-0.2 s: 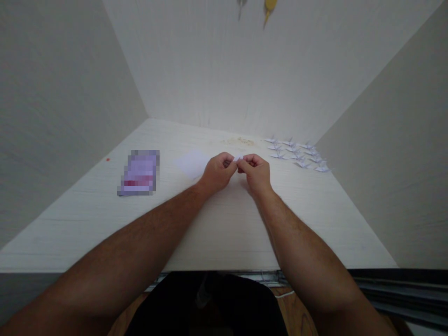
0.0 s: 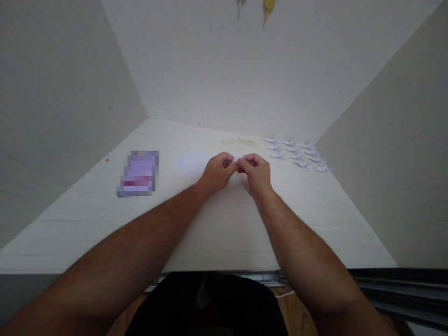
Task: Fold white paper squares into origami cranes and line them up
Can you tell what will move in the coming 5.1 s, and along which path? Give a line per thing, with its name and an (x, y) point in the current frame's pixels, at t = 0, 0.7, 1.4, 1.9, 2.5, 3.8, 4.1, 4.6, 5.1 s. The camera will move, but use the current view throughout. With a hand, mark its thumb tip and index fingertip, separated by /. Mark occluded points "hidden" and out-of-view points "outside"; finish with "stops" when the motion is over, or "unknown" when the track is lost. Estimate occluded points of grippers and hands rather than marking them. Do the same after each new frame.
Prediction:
left hand: (240, 162)/(236, 166) (242, 166)/(237, 169) (244, 163)/(236, 167) (248, 164)/(237, 169) (244, 169)/(237, 171) (242, 168)/(237, 172) (241, 168)/(235, 173) (237, 165)/(233, 169) (235, 162)/(229, 159)
right hand: (237, 159)/(241, 161) (239, 159)/(245, 160) (236, 160)/(241, 163) (239, 160)/(242, 162) (249, 155)/(247, 161) (240, 160)/(246, 169) (241, 159)/(246, 165) (239, 160)/(244, 163) (235, 163)/(239, 163)

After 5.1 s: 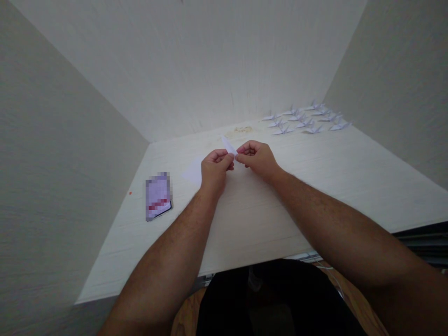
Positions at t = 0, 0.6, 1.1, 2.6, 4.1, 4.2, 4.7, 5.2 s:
left hand: (235, 155)/(228, 155) (236, 158)/(228, 155) (236, 160)/(230, 155) (236, 159)/(230, 157) (237, 158)/(236, 162) (237, 157)/(236, 161) (237, 157)/(232, 155) (237, 160)/(234, 159)

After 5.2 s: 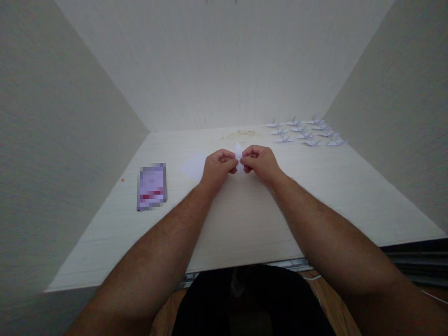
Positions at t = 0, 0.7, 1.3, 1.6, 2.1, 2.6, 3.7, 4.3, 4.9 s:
partly folded white origami paper: (239, 158) (239, 164) (239, 165) (239, 165) (240, 167) (239, 164) (235, 159) (238, 161) (240, 158)
left hand: (238, 161)/(235, 160) (237, 162)/(234, 158) (239, 161)/(236, 159) (238, 160)/(235, 158) (240, 162)/(233, 159) (238, 159)/(232, 156) (232, 154)/(224, 152) (241, 157)/(236, 155) (243, 159)/(237, 156)

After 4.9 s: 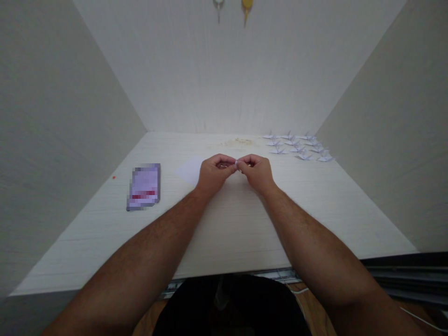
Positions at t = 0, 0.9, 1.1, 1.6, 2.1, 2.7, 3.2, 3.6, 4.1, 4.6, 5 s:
partly folded white origami paper: (237, 165) (235, 165) (235, 165) (235, 165) (235, 167) (234, 169) (228, 163) (229, 160) (230, 161) stops
left hand: (239, 167)/(234, 163) (236, 164)/(233, 163) (236, 165)/(233, 163) (236, 164)/(233, 163) (236, 167)/(234, 169) (234, 166)/(230, 168) (226, 158)/(222, 155) (227, 160)/(221, 154) (228, 163)/(225, 159) (228, 164)/(226, 163) (230, 165)/(227, 163)

